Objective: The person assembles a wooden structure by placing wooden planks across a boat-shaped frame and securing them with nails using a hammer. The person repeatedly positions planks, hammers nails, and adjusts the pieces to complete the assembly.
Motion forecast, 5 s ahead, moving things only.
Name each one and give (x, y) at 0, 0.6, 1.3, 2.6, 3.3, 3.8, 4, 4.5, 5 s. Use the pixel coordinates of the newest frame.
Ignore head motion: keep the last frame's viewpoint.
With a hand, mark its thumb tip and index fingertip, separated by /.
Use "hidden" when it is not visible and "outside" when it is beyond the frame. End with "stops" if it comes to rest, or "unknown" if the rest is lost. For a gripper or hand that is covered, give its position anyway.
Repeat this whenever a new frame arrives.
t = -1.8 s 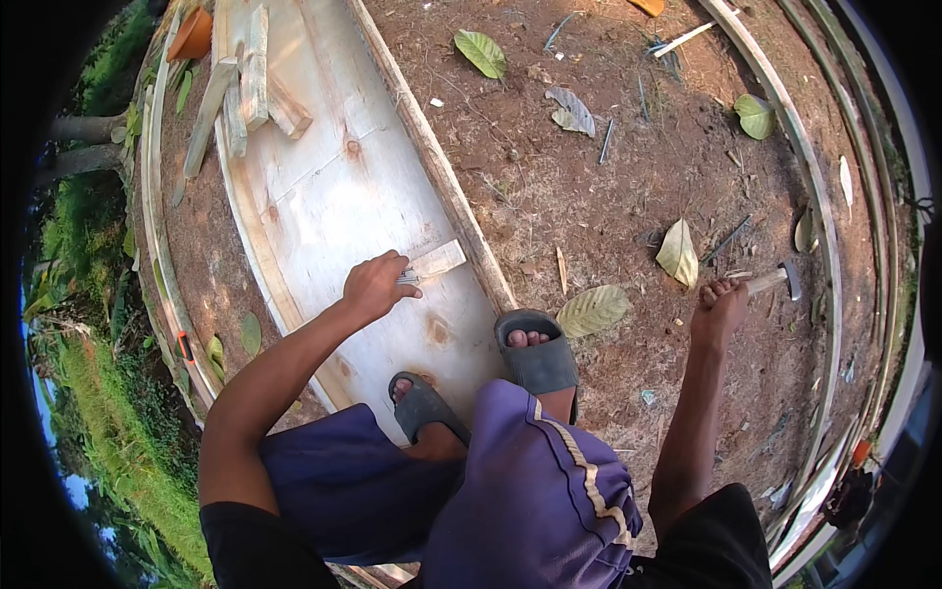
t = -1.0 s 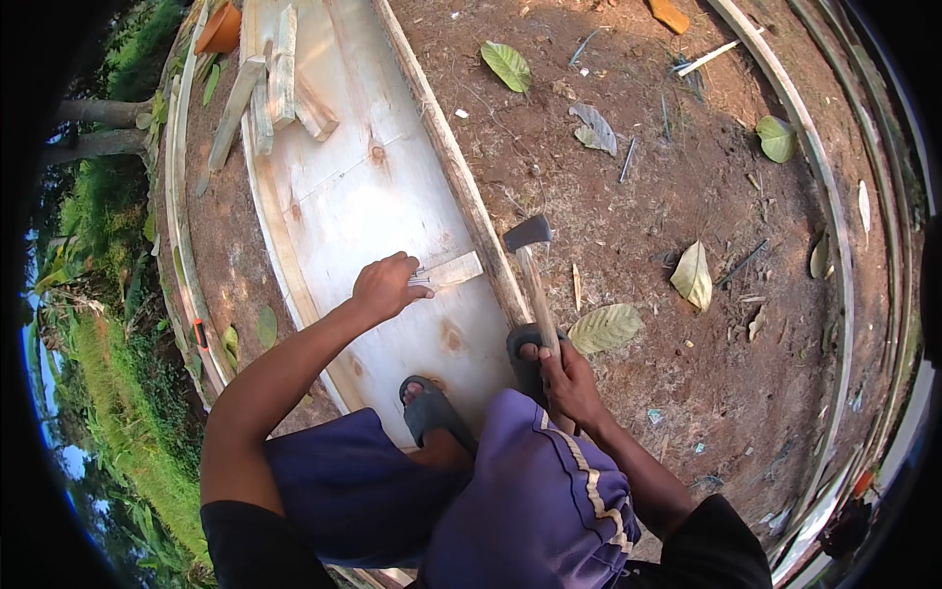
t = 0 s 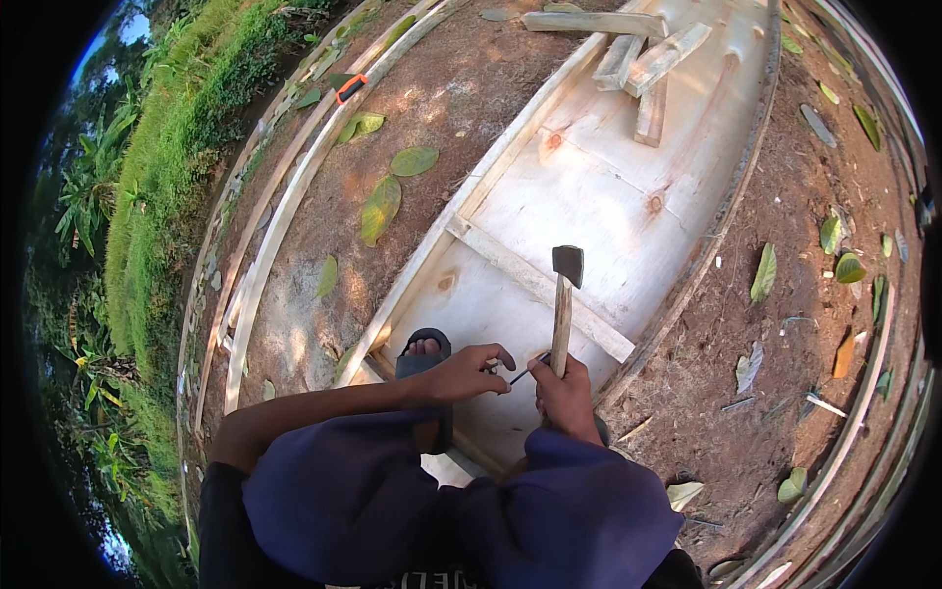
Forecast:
hatchet with wooden handle: (562, 314) (527, 283) (492, 251) (443, 156) (410, 166) (397, 144) (403, 146) (394, 155) (423, 140)
bunch of nails: (490, 367) (444, 291) (443, 241) (467, 223) (482, 225) (477, 223) (485, 223) (467, 221) (328, 247)
single steel nail: (520, 375) (440, 264) (423, 215) (448, 207) (462, 202) (457, 203) (465, 204) (447, 203) (420, 202)
left hand: (509, 384)/(512, 371) (455, 291)/(451, 302) (450, 236)/(449, 248) (472, 216)/(478, 226) (484, 219)/(489, 226) (481, 218)/(484, 223) (488, 221)/(491, 225) (469, 216)/(473, 223) (330, 236)/(335, 245)
right hand: (531, 362)/(536, 372) (528, 316)/(551, 326) (460, 263)/(479, 284) (439, 175)/(459, 186) (405, 160)/(422, 150) (396, 140)/(407, 139) (402, 151)/(414, 149) (393, 151)/(405, 144) (421, 133)/(437, 131)

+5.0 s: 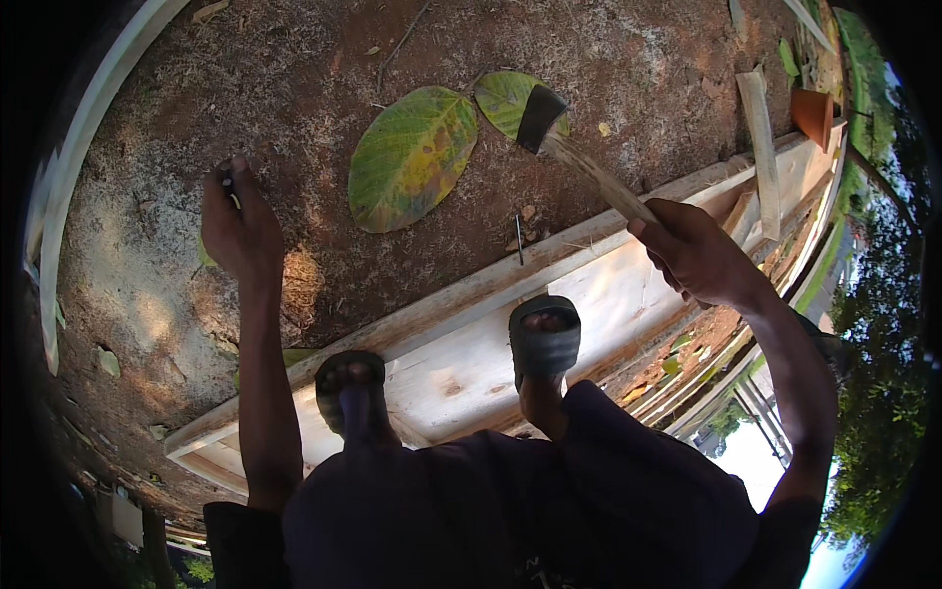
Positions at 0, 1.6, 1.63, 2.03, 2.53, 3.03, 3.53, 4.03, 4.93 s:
hatchet with wooden handle: (606, 184) (686, 7) outside (656, 29) outside outside (579, 157) (568, 249) (573, 228)
left hand: (238, 159)/(239, 167) (189, 176)/(191, 199) (190, 174)/(191, 197) (190, 168)/(190, 188) (191, 166)/(190, 187) (194, 162)/(192, 184) stops
right hand: (637, 222)/(651, 250) (681, 76)/(681, 123) (683, 87)/(680, 132) (667, 108)/(671, 139) (611, 54)/(643, 99) (631, 93)/(644, 124) (612, 204)/(633, 209) (612, 275)/(632, 272) (613, 267)/(634, 266)

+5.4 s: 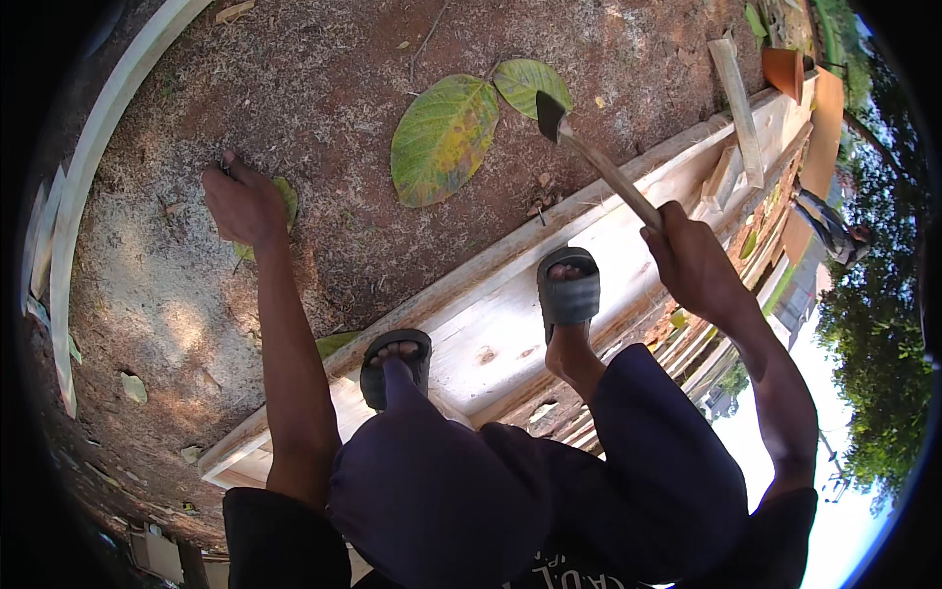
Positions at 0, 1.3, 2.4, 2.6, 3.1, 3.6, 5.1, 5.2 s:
hatchet with wooden handle: (614, 177) (579, 246) (675, 67) (611, 166) (580, 243) (597, 228) (769, 119) (881, 157)
right hand: (648, 226)/(665, 228) (604, 251)/(621, 264) (678, 129)/(671, 172) (641, 237)/(638, 246) (602, 269)/(620, 277) (612, 275)/(623, 285) (758, 178)/(734, 215) (823, 158)/(769, 178)

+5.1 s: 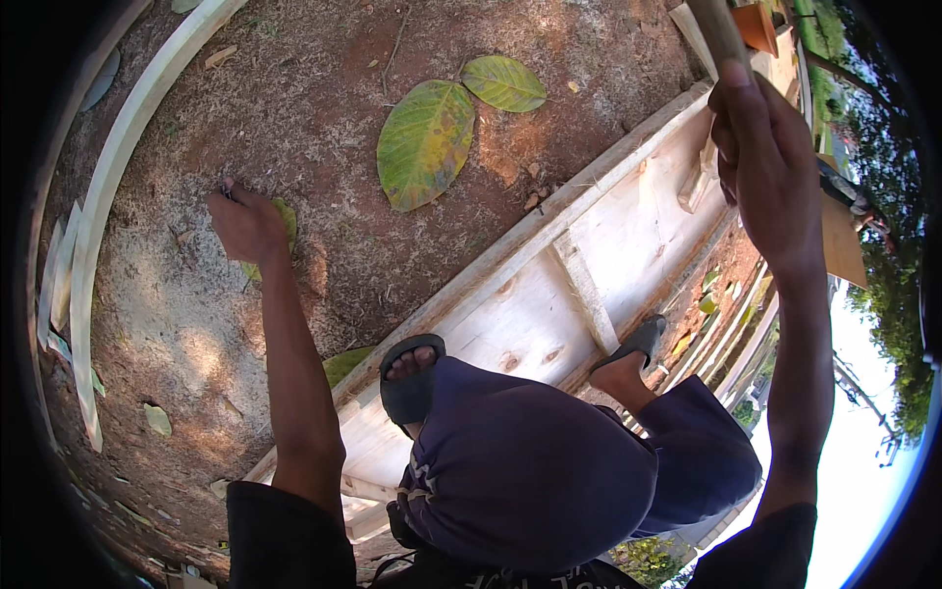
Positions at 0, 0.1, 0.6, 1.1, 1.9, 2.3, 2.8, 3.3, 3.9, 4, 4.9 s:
hatchet with wooden handle: (717, 32) (822, 16) (588, 229) (826, 19) (588, 137) (595, 229) (599, 222) (590, 236) (499, 254) (492, 245) (511, 218)
bunch of nails: (227, 193) (229, 193) (232, 186) (231, 187) (229, 183) (230, 187) (231, 181) (233, 180) (202, 191) (224, 168) (772, 241)
left hand: (233, 177)/(232, 194) (234, 176)/(234, 193) (237, 174)/(235, 189) (238, 171)/(239, 188) (237, 170)/(234, 186) (237, 168)/(234, 182) (239, 170)/(237, 185) (237, 169)/(236, 183) (213, 174)/(203, 180) (244, 153)/(228, 154) (765, 253)/(760, 233)
right hand: (726, 90)/(719, 142) (769, 38)/(735, 86) (621, 262)/(629, 267) (758, 76)/(732, 123) (647, 196)/(665, 218) (635, 258)/(642, 251) (635, 245)/(656, 252) (611, 283)/(618, 289) (490, 296)/(493, 308) (487, 288)/(488, 299) (512, 247)/(473, 247)

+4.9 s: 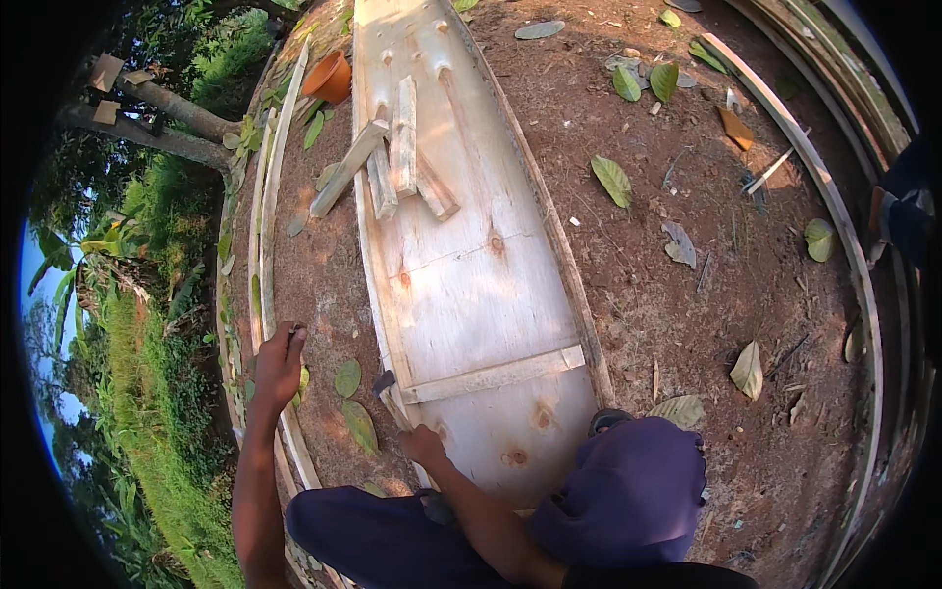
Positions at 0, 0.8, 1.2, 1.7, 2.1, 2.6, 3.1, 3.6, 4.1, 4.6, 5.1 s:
hatchet with wooden handle: (399, 415) (491, 328) (499, 320) (500, 328) (501, 314) stops
bunch of nails: (293, 331) (442, 196) (425, 216) (400, 227) (383, 235) (363, 244) hidden hidden hidden hidden hidden
pale wooden block with angled end: (347, 168) (347, 168) (347, 168) (347, 168) (347, 168) (345, 186) (321, 149) (319, 162) stops
greyish wooden block: (380, 174) (380, 174) (380, 174) (380, 171) (389, 172) (378, 207) (340, 151) stops
cream wooden block: (403, 137) (403, 137) (403, 137) (403, 137) (403, 137) (403, 137) (403, 137) (404, 136) (389, 173) (328, 184) (325, 159)
left hand: (303, 331)/(301, 331) (444, 198)/(429, 203) (423, 216)/(415, 216) (390, 181)/(375, 190) (401, 185)/(405, 203) (376, 237)/(379, 245) (324, 179)/(321, 189) (417, 166)/(401, 181) (396, 216)/(406, 217) (343, 216)/(344, 222) (343, 163)/(337, 177)
right hand: (399, 431)/(416, 437) (457, 363)/(489, 355) (478, 356)/(501, 333) (500, 314)/(526, 294) (490, 334)/(525, 311) (482, 336)/(530, 316) stops

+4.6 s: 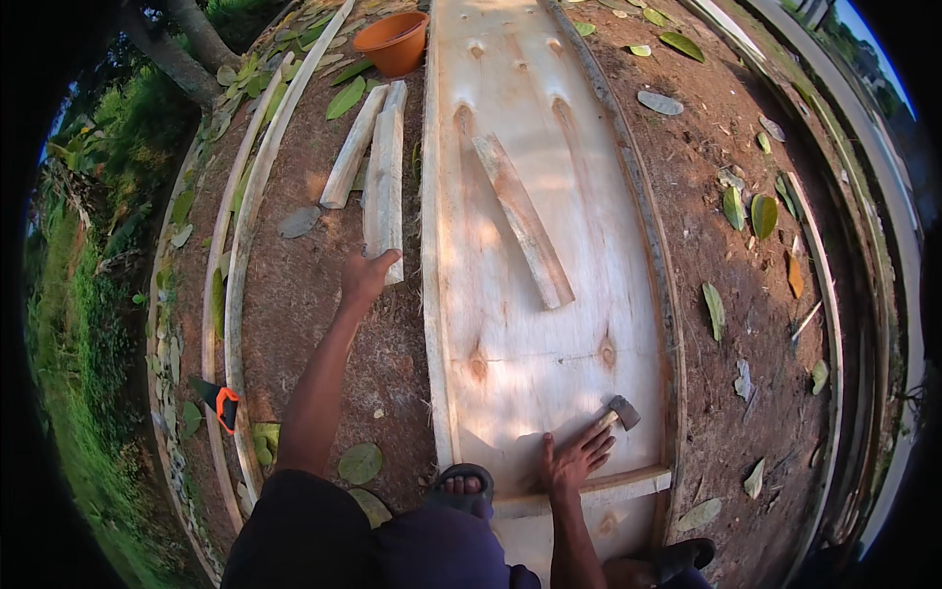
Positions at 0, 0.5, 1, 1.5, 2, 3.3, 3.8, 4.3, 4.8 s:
bunch of nails: hidden hidden (519, 218) (530, 255) (532, 247) (565, 271) (542, 268) (531, 272) (534, 280)
cream wooden block: (384, 194) (377, 151) stops
reddish wooden block: (524, 221) (524, 221) (524, 227) (545, 254) (542, 259) (572, 275) (565, 280) (561, 274) (563, 282)
left hand: (400, 251)/(390, 256) (408, 169)/(384, 182) (500, 214)/(527, 204) (528, 262)/(536, 237) (525, 267)/(533, 236) (562, 280)/(551, 261) (546, 294)/(534, 255) (538, 288)/(519, 266) (545, 295)/(524, 273)

